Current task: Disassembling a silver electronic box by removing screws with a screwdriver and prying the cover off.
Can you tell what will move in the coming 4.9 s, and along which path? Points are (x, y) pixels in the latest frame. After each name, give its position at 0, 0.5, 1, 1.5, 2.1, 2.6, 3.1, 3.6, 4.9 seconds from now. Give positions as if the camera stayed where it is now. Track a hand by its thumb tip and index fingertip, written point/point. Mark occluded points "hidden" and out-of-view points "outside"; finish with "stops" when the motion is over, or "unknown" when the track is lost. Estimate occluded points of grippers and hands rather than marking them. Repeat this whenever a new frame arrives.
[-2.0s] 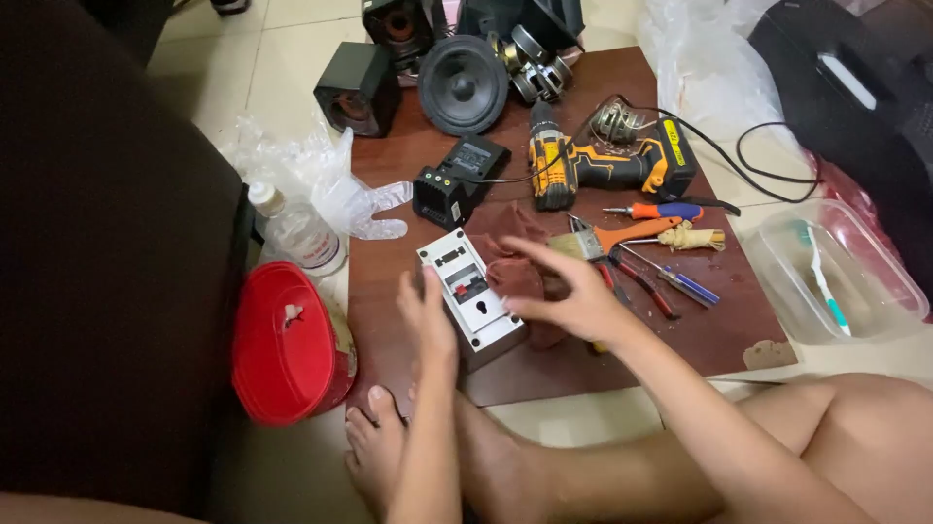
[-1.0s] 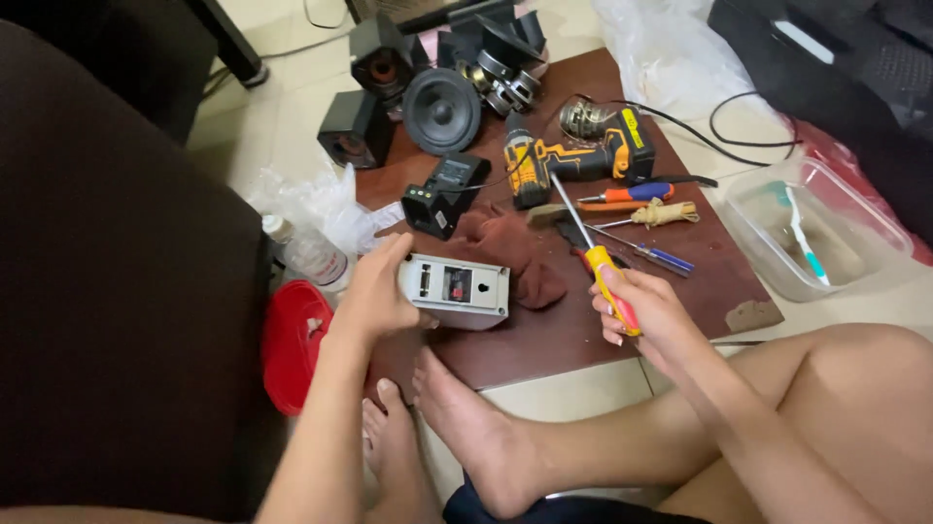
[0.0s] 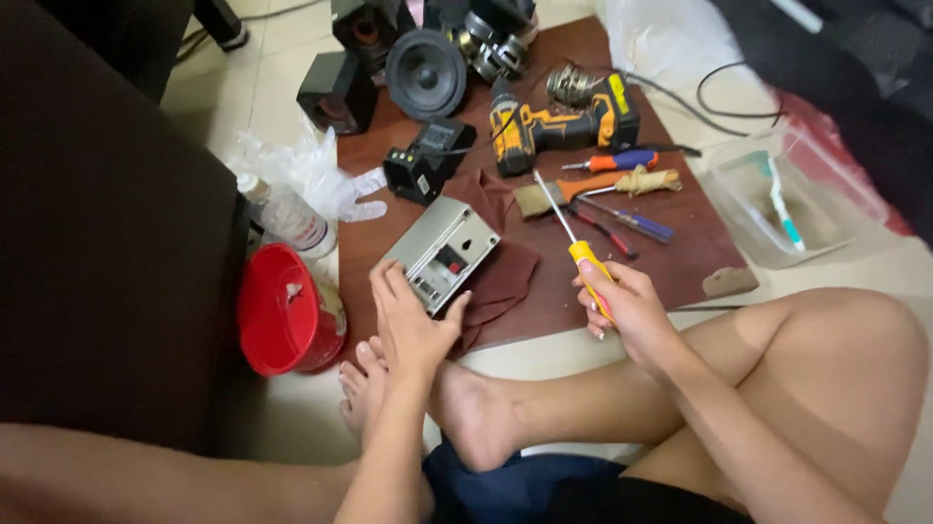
yellow and red screwdriver: (583, 259) (564, 284) (553, 271) (541, 268) (540, 268) (530, 263) stops
left hand: (469, 304)/(410, 271) (479, 277)/(422, 225) (486, 294)/(429, 219) (484, 295)/(428, 226) (470, 291)/(418, 223) (474, 293)/(420, 224) (462, 289)/(417, 223) stops
right hand: (584, 258)/(579, 281) (576, 290)/(563, 286) (561, 268)/(552, 281) (538, 285)/(544, 264) (553, 245)/(542, 269) (556, 282)/(524, 247) (553, 251)/(547, 270) (538, 266)/(518, 251) (532, 281)/(534, 257)

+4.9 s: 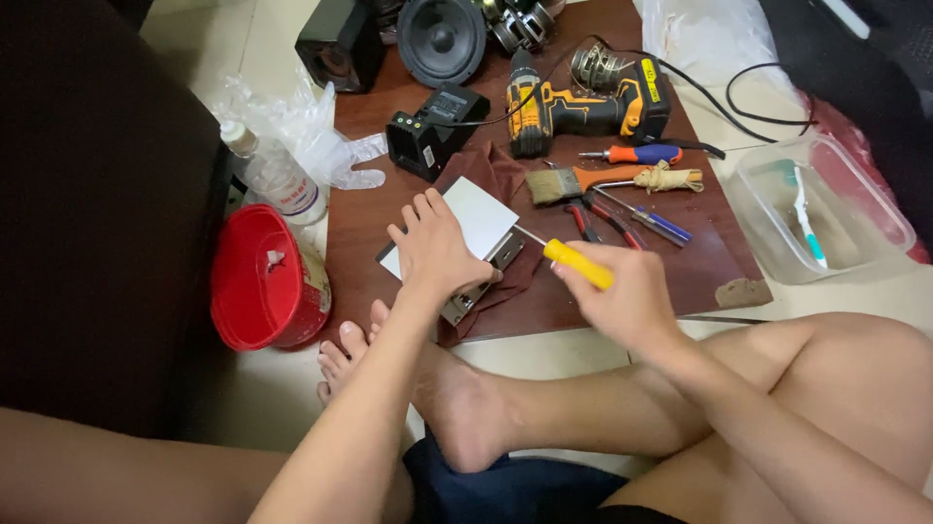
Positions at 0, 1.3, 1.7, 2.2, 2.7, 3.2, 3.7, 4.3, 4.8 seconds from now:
left hand: (470, 272)/(429, 193) (473, 271)/(432, 194) (477, 271)/(430, 196) (475, 269)/(429, 194) (485, 266)/(430, 192) stops
right hand: (558, 275)/(562, 249) (553, 273)/(564, 246) (558, 268)/(565, 257) (575, 248)/(579, 273) (583, 246)/(568, 274) (584, 259)/(582, 278) (598, 239)/(573, 271) (593, 238)/(586, 272) (559, 281)/(572, 247)

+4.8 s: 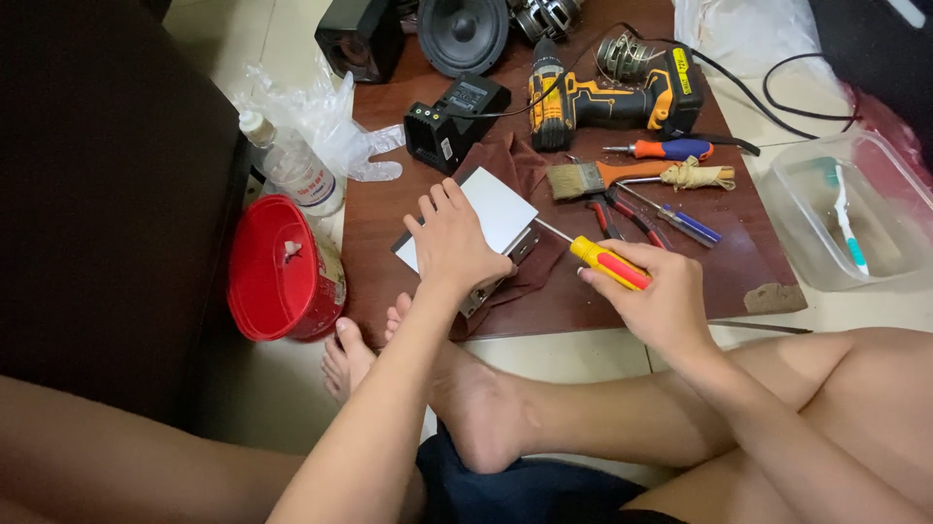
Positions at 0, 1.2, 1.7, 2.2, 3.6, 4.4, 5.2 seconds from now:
silver speaker box: (471, 236) (472, 235) (473, 234) (472, 236) (525, 174) (466, 239) (469, 235)
yellow and red screwdriver: (589, 253) (587, 257) (584, 264) (595, 268) (732, 264) (619, 296) (583, 261)
left hand: (506, 261)/(446, 187) (511, 260)/(446, 186) (507, 259)/(447, 184) (507, 260)/(447, 186) (545, 170)/(524, 136) (486, 259)/(440, 183) (501, 258)/(445, 183)
right hand: (580, 279)/(595, 245) (582, 282)/(592, 250) (590, 265)/(604, 304) (607, 279)/(604, 281) (754, 278)/(732, 278) (645, 302)/(626, 295) (596, 262)/(586, 272)

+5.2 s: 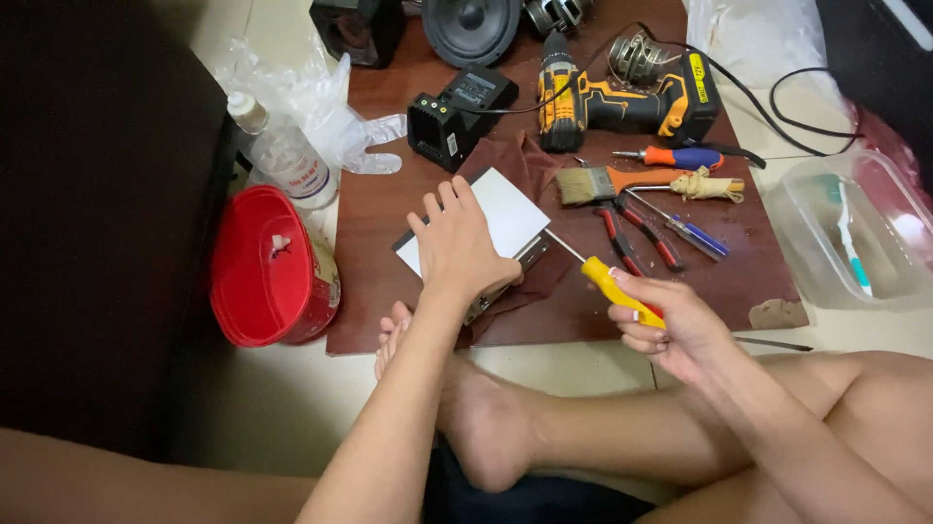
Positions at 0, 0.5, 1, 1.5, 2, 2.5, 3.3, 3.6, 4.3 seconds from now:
yellow and red screwdriver: (598, 272) (592, 269) (597, 264) (588, 255) (591, 260) (595, 267) (592, 221) (585, 240) (582, 294)
left hand: (510, 264)/(455, 183) (515, 268)/(455, 184) (513, 266)/(454, 181) (508, 257)/(448, 179) (509, 259)/(451, 178) (507, 260)/(451, 177) (508, 240)/(440, 171) (492, 249)/(441, 168) (508, 269)/(449, 187)
right hand: (612, 273)/(599, 283) (604, 285)/(600, 261) (618, 250)/(608, 280) (578, 281)/(592, 249) (611, 250)/(600, 283) (606, 254)/(596, 263) (610, 194)/(606, 229) (596, 229)/(586, 240) (605, 275)/(586, 298)

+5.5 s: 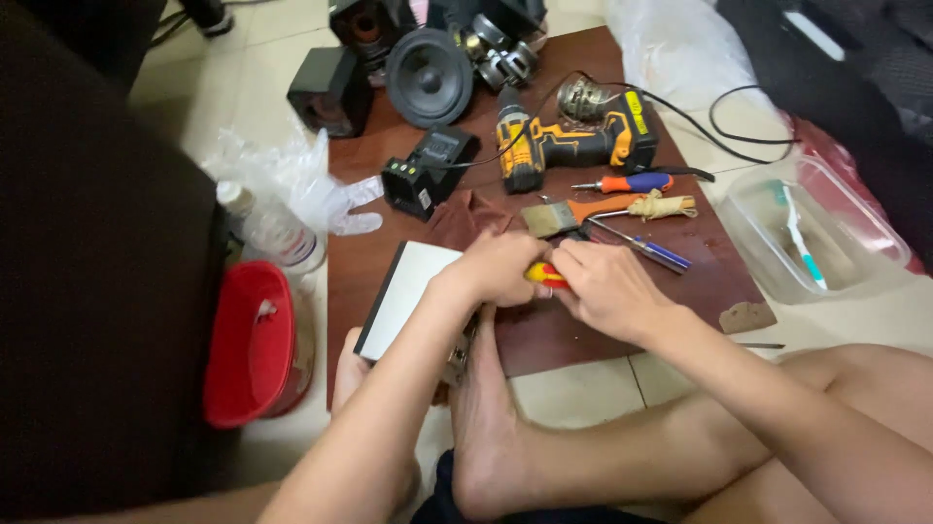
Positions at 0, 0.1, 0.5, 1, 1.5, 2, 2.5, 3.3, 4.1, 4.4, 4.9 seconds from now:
silver speaker box: (414, 309) (414, 309) (414, 309) (414, 309) (414, 309) (414, 309) (414, 309) (425, 299) (429, 289) (453, 227) (489, 258)
yellow and red screwdriver: (539, 272) (543, 270) (542, 267) (545, 250) (540, 250) (536, 249) (537, 249) (579, 257) (621, 280) (605, 289) (606, 317)
left hand: (552, 300)/(545, 266) (556, 292)/(552, 273) (545, 282)/(549, 271) (539, 272)/(539, 263) (543, 272)/(539, 261) (533, 269)/(534, 257) (532, 269)/(539, 254) (418, 215)/(418, 217) (458, 284)/(388, 268) (472, 222)/(442, 187) (514, 239)/(479, 207)
right hand: (546, 288)/(558, 271) (553, 285)/(563, 258) (565, 249)/(563, 262) (553, 263)/(550, 236) (547, 265)/(549, 242) (546, 268)/(543, 246) (543, 258)/(544, 237) (609, 272)/(606, 243) (650, 295)/(638, 280) (621, 311)/(635, 283) (622, 331)/(627, 320)

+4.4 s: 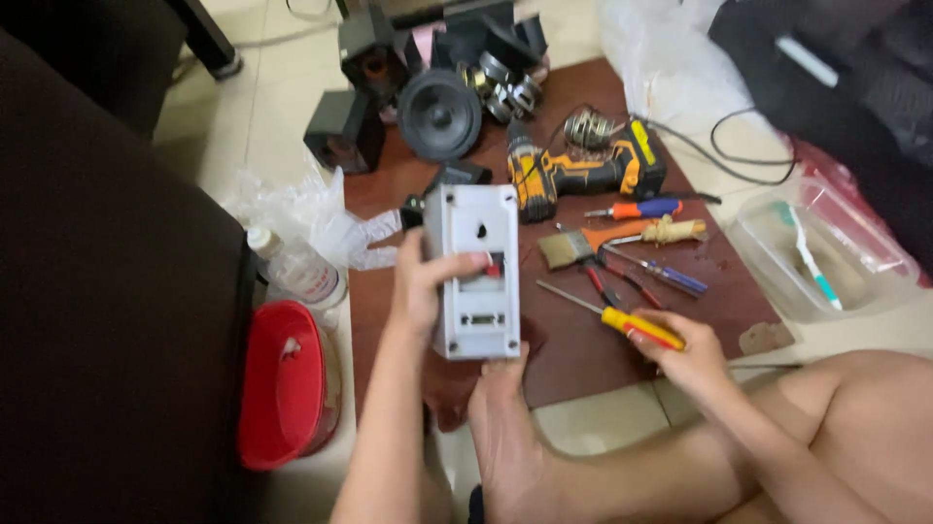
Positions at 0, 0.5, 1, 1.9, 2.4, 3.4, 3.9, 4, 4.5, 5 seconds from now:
silver speaker box: (474, 271) (512, 300) (527, 308) (515, 307) (512, 309) (486, 302) (439, 304) (443, 305) stops
yellow and red screwdriver: (615, 319) (617, 347) (618, 349) (619, 350) (620, 351) (648, 317) (615, 318) (613, 318) (585, 305) (575, 308)
left hand: (489, 263)/(456, 228) (532, 281)/(493, 247) (551, 293)/(518, 257) (530, 291)/(508, 250) (533, 298)/(507, 248) (505, 301)/(451, 243) (490, 315)/(406, 247) (494, 318)/(410, 248) (511, 329)/(428, 247) (506, 330)/(424, 248)
right hand: (632, 340)/(644, 312) (634, 360)/(638, 348) (633, 363)/(639, 359) (637, 364)/(642, 358) (636, 363)/(640, 359) (673, 325)/(657, 326) (642, 325)/(625, 317) (637, 325)/(622, 316) (602, 314)/(596, 305) (588, 315)/(580, 307)

